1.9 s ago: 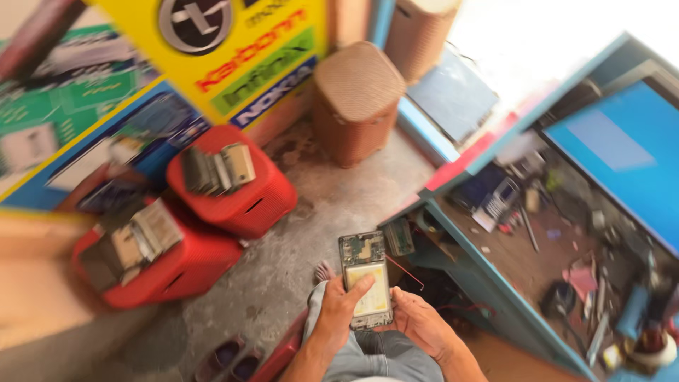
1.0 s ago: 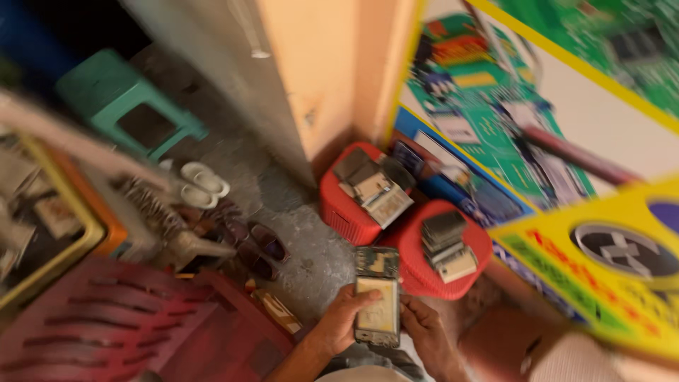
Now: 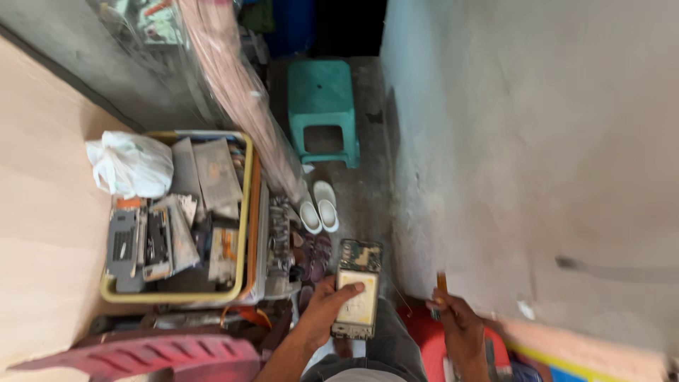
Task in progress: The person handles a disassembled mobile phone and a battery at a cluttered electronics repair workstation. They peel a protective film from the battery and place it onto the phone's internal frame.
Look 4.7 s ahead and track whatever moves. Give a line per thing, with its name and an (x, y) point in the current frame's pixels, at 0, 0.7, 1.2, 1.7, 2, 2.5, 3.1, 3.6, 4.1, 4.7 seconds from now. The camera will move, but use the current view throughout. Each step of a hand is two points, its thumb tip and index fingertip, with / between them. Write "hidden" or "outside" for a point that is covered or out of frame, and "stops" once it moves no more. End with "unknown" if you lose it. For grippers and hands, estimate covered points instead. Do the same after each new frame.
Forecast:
disassembled smartphone: (356, 289) (416, 108) (375, 21) outside outside outside (247, 10) outside outside (266, 1)
silver and yellow phone battery: (356, 298) (416, 114) (376, 25) outside outside outside (253, 8) outside outside (269, 2)
green plastic stool: (323, 106) (323, 106) (323, 106) (323, 106) (323, 106) (311, 97) (298, 98) (294, 81) (298, 67) (290, 50)
left hand: (361, 286)/(367, 285) (411, 84)/(414, 85) (338, 57)/(334, 64) (321, 28)/(321, 40) (316, 6)/(324, 23) (266, 42)/(249, 69) (272, 59)/(273, 62) (277, 4)/(272, 5) outside/(297, 2) (266, 0)/(259, 6)
right hand: (440, 301)/(434, 285) (418, 122)/(411, 124) (380, 20)/(374, 28) outside outside outside/(257, 5) (249, 8)/(249, 23) outside/(253, 5) outside outside/(270, 10)

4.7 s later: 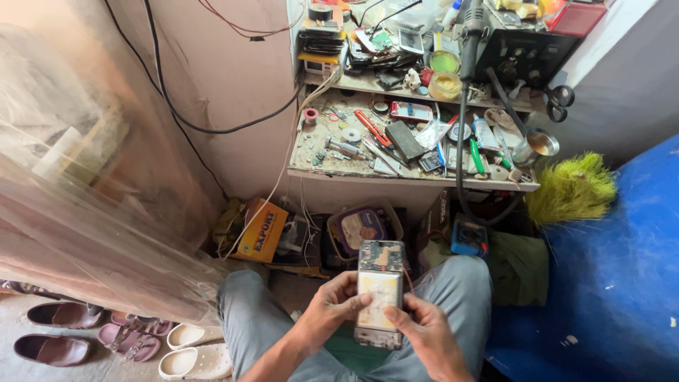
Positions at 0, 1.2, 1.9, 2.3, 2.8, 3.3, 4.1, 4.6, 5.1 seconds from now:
disassembled smartphone: (380, 294) (327, 219) (330, 226) (336, 230) (337, 238) (342, 245) (348, 257) (357, 262) (356, 246)
silver and yellow phone battery: (379, 301) (329, 230) (334, 238) (341, 241) (339, 250) (345, 257) (351, 268) (360, 274) (365, 266)
left hand: (368, 295)/(376, 281) (317, 225)/(318, 216) (311, 227)/(333, 213) (308, 224)/(343, 211) (316, 228)/(352, 227) (325, 232)/(357, 235) (332, 239)/(362, 245) (339, 242)/(366, 244) (348, 235)/(359, 229)
right hand: (383, 305)/(375, 303) (389, 160)/(394, 148) (328, 272)/(356, 234) (336, 267)/(360, 242) (354, 276)/(351, 221) (360, 285)/(350, 224) (359, 289)/(356, 232) (365, 290)/(366, 237) (375, 269)/(378, 254)

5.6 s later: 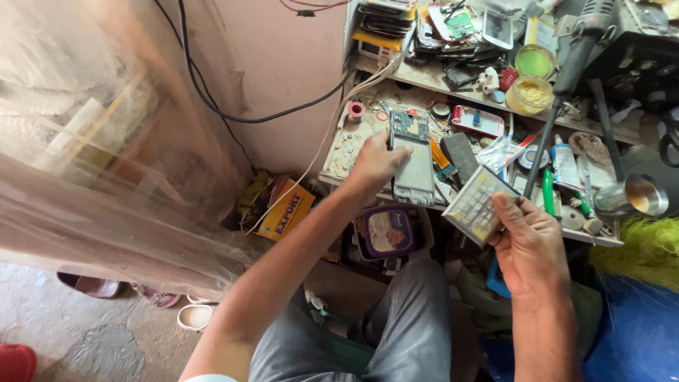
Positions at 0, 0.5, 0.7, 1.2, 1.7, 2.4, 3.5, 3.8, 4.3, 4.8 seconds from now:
silver and yellow phone battery: (481, 205) (466, 207) (457, 209) (368, 214) (316, 173) (322, 177) (328, 186) stops
left hand: (417, 143)/(415, 140) (413, 140)/(393, 123) (442, 151)/(429, 144) (360, 206)/(353, 185) (306, 157)/(309, 140) (311, 166)/(313, 153) (315, 181)/(320, 179) (309, 186)/(325, 187) (312, 190)/(327, 193) (311, 190)/(327, 194)
right hand: (504, 200)/(494, 199) (486, 195)/(478, 198) (471, 187)/(461, 192) (667, 0)/(651, 22) (625, 15)/(646, 26) (608, 18)/(615, 21) (345, 157)/(343, 147) (341, 144)/(342, 144) (348, 162)/(349, 167) (351, 172)/(351, 178)

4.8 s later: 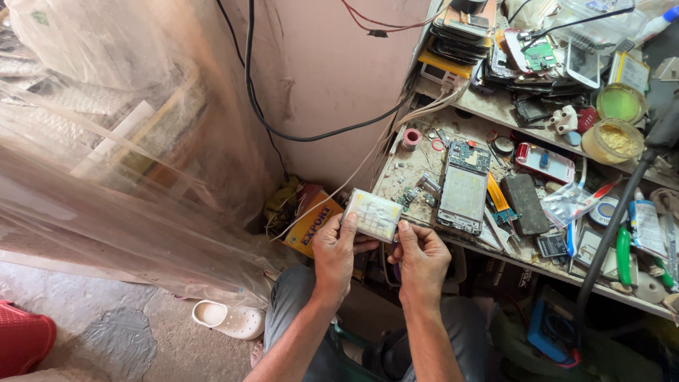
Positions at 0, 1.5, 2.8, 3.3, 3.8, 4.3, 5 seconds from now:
silver and yellow phone battery: (372, 215) (370, 215) (370, 218) (370, 218) (370, 216) (369, 232) (368, 267)
left hand: (350, 214)/(366, 219) (348, 215)/(363, 218) (348, 215)/(363, 218) (347, 216)/(363, 217) (347, 215)/(361, 216) (360, 244)/(358, 240) (372, 271)/(374, 259)
right hand: (400, 204)/(398, 210) (401, 210)/(398, 215) (403, 215)/(399, 222) (397, 217)/(393, 223) (417, 228)/(407, 233) (393, 241)/(385, 242) (390, 264)/(383, 274)

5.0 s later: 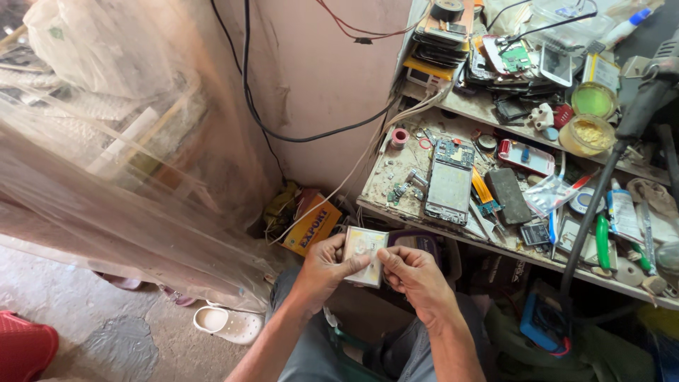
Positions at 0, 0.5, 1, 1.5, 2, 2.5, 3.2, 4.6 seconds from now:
left hand: (367, 258)/(369, 248) (364, 251)/(368, 249) (368, 248)/(372, 247) (368, 257)/(372, 241) (365, 247)/(373, 249) (368, 248)/(370, 247) (370, 250)/(372, 238) (371, 275)/(359, 219)

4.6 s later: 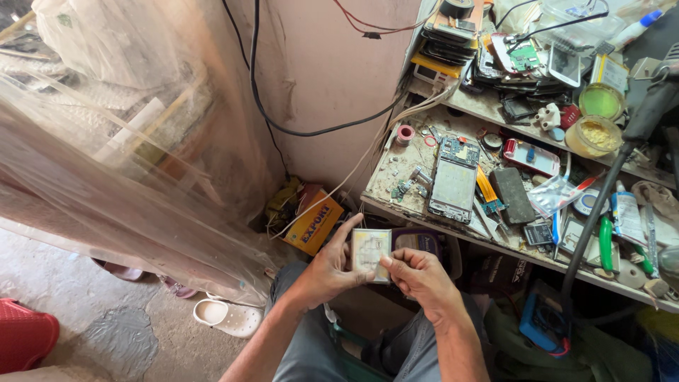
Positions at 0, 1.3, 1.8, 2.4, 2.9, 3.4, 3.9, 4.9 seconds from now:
silver and yellow phone battery: (371, 256) (364, 260) (365, 264) (368, 256) (372, 262) (373, 271) (375, 277) (379, 279)
left hand: (372, 272)/(361, 216) (360, 247)/(365, 231) (360, 238)/(367, 234) (365, 271)/(359, 219) (370, 260)/(369, 231) (372, 254)/(376, 244) (373, 255)/(377, 250) (383, 303)/(376, 237)
right hand: (386, 258)/(385, 266) (373, 256)/(375, 233) (374, 264)/(374, 239) (368, 279)/(378, 225) (374, 270)/(380, 237) (378, 262)/(383, 248) (391, 261)/(383, 254) (396, 256)/(387, 248)

